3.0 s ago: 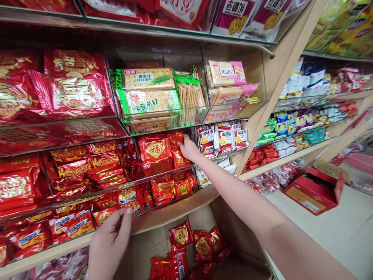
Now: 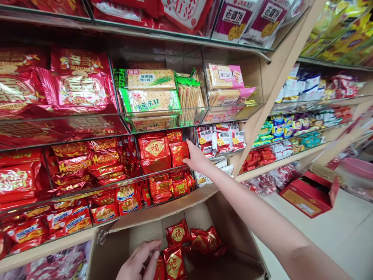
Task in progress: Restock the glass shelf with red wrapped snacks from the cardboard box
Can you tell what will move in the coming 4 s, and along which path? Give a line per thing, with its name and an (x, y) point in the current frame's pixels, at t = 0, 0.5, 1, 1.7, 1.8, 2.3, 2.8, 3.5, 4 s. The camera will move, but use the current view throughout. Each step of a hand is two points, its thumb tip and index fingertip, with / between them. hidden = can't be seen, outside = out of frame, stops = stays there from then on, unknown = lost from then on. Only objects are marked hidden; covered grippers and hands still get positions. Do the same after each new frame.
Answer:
red snack packet with small gold print: hidden outside outside (180, 243) (182, 238) (192, 212) (181, 183) (178, 137) (176, 138)
right hand: (184, 159)/(184, 142) (193, 169)/(189, 155) (203, 249)/(197, 249) (185, 246)/(184, 240) (190, 238)/(188, 232) (196, 224)/(199, 210) (190, 189)/(194, 180) (184, 140)/(185, 130) (181, 138)/(181, 132)

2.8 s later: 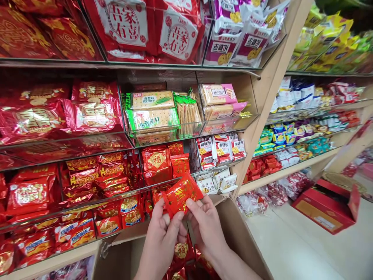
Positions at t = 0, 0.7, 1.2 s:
red snack packet with small gold print: (181, 195) (180, 149) (178, 150)
left hand: (184, 211)/(173, 199) (184, 173)/(181, 158) (184, 172)/(181, 158)
right hand: (190, 201)/(195, 192) (186, 152)/(187, 142) (183, 150)/(183, 144)

